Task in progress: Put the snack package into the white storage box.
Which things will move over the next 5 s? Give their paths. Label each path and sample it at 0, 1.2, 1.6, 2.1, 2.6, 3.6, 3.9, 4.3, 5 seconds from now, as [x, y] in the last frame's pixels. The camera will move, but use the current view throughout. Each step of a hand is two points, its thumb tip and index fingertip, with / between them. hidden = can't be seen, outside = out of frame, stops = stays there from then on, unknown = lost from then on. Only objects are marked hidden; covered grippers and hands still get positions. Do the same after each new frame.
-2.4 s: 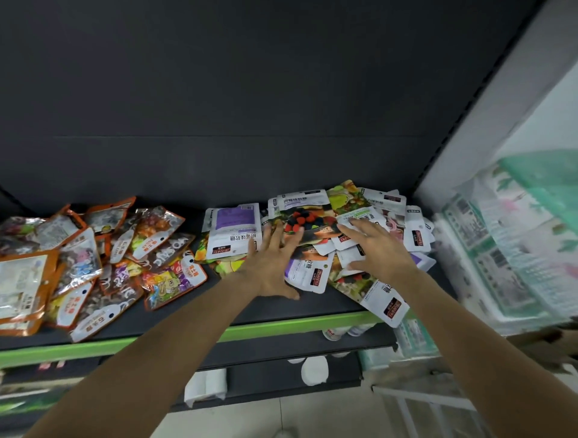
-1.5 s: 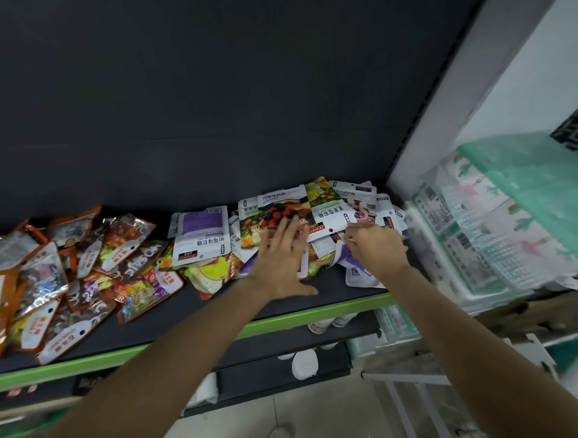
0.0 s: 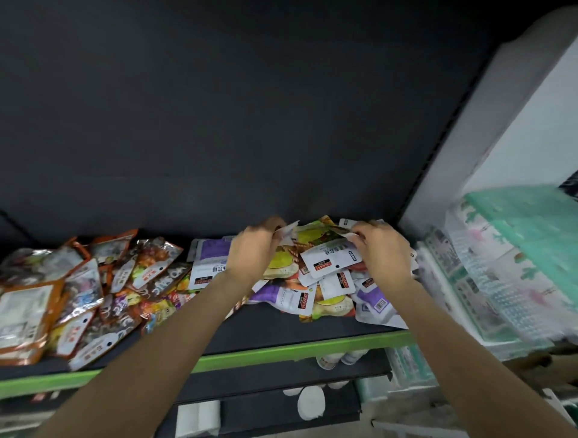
purple and white candy pouch: [284, 232] outside outside outside outside outside outside outside outside
purple and white candy pouch: [350, 236] outside outside outside outside outside outside outside outside
left hand: [280, 227]/[281, 220] outside outside outside outside outside outside outside [70, 369]/[90, 366]
right hand: [351, 233]/[353, 231] outside outside outside outside outside outside outside [126, 386]/[132, 368]

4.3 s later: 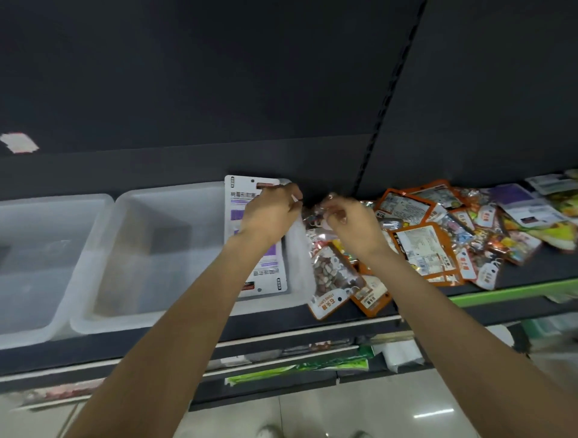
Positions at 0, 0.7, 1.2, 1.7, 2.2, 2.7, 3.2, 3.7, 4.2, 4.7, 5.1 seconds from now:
green and white candy pouch: hidden hidden outside outside outside outside [376, 275] [223, 251] [245, 250] [253, 260] [254, 263]
green and white candy pouch: hidden outside outside outside outside outside [442, 228] [274, 229] [285, 249] [282, 267] [282, 267]
left hand: [296, 199]/[299, 194] outside outside outside outside outside [356, 257]/[354, 247] [175, 237]/[187, 225] [219, 224]/[226, 225] [239, 227]/[243, 219] [254, 241]/[252, 214]
right hand: [328, 214]/[321, 204] outside outside outside outside outside [455, 181]/[438, 188] [273, 198]/[268, 197] [288, 235]/[275, 200] [293, 238]/[291, 209] [293, 241]/[291, 214]

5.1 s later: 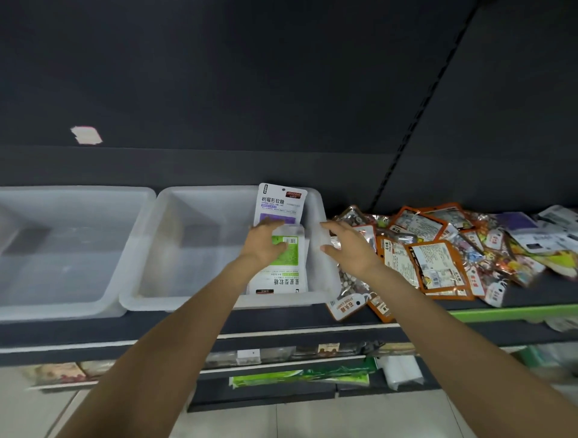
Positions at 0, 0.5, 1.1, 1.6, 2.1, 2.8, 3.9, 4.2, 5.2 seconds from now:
brown and white chocolate candy pouch: hidden hidden hidden outside outside outside outside [515, 374] [225, 260]
brown and white chocolate candy pouch: hidden hidden hidden outside outside outside outside outside [308, 249]
left hand: [284, 241]/[283, 217] [450, 244]/[444, 236] outside outside outside outside outside [525, 361]/[528, 370] [174, 218]/[182, 228]
right hand: [321, 244]/[320, 220] [465, 257]/[456, 238] outside outside outside outside outside [543, 271]/[527, 270] [285, 199]/[279, 202]

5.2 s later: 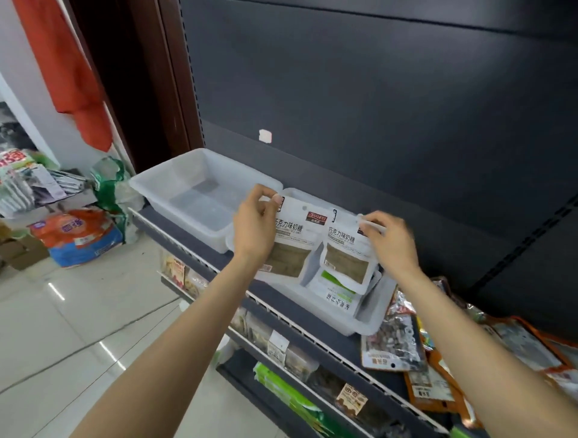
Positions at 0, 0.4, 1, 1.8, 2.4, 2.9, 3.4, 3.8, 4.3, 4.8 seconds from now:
brown and white chocolate candy pouch: [294, 240] [307, 223] [340, 262] [344, 281] stops
brown and white chocolate candy pouch: [349, 255] [327, 260] [311, 263] [311, 263] hidden hidden hidden hidden hidden hidden
left hand: [277, 191]/[278, 200] [303, 192]/[302, 194] [330, 229]/[330, 228] [415, 273]/[419, 266] outside outside outside outside outside outside
right hand: [362, 224]/[357, 224] [364, 256]/[362, 252] [371, 285]/[384, 266] [455, 319]/[458, 306] outside outside outside outside outside outside

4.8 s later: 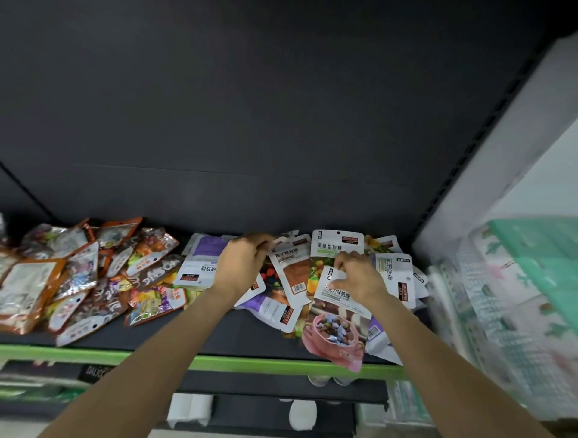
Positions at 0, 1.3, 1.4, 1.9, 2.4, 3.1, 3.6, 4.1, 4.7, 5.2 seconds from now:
brown and white chocolate candy pouch: [278, 240] outside outside outside outside outside outside outside stops
brown and white chocolate candy pouch: [338, 316] outside outside outside outside outside hidden hidden hidden hidden
left hand: [265, 241]/[272, 239] outside outside outside outside outside outside outside outside/[3, 304] [175, 287]/[187, 262]
right hand: [329, 283]/[335, 267] outside outside outside outside outside outside outside [40, 362]/[78, 335] [220, 301]/[240, 280]

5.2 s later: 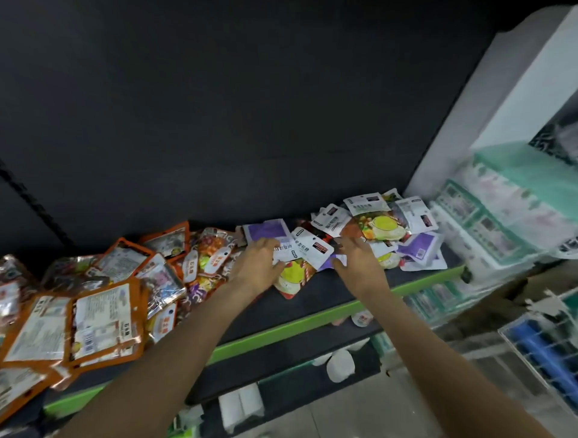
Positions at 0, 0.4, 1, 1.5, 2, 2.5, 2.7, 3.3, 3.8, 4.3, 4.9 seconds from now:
purple raspberry candy pouch: [270, 237] [270, 237] [296, 239] [297, 219] [272, 232] outside outside outside outside outside hidden
green and white candy pouch: [301, 262] [301, 262] [301, 262] [325, 243] [326, 213] [98, 289] outside outside outside outside outside
left hand: [284, 259]/[278, 239] [285, 274]/[283, 238] [295, 256]/[292, 251] [291, 223]/[292, 225] [260, 202]/[258, 201] outside outside outside outside outside outside
right hand: [332, 255]/[336, 237] [317, 253]/[322, 225] [334, 249]/[340, 226] [343, 221]/[349, 226] [327, 179]/[324, 180] [98, 234]/[90, 241] outside outside outside outside outside

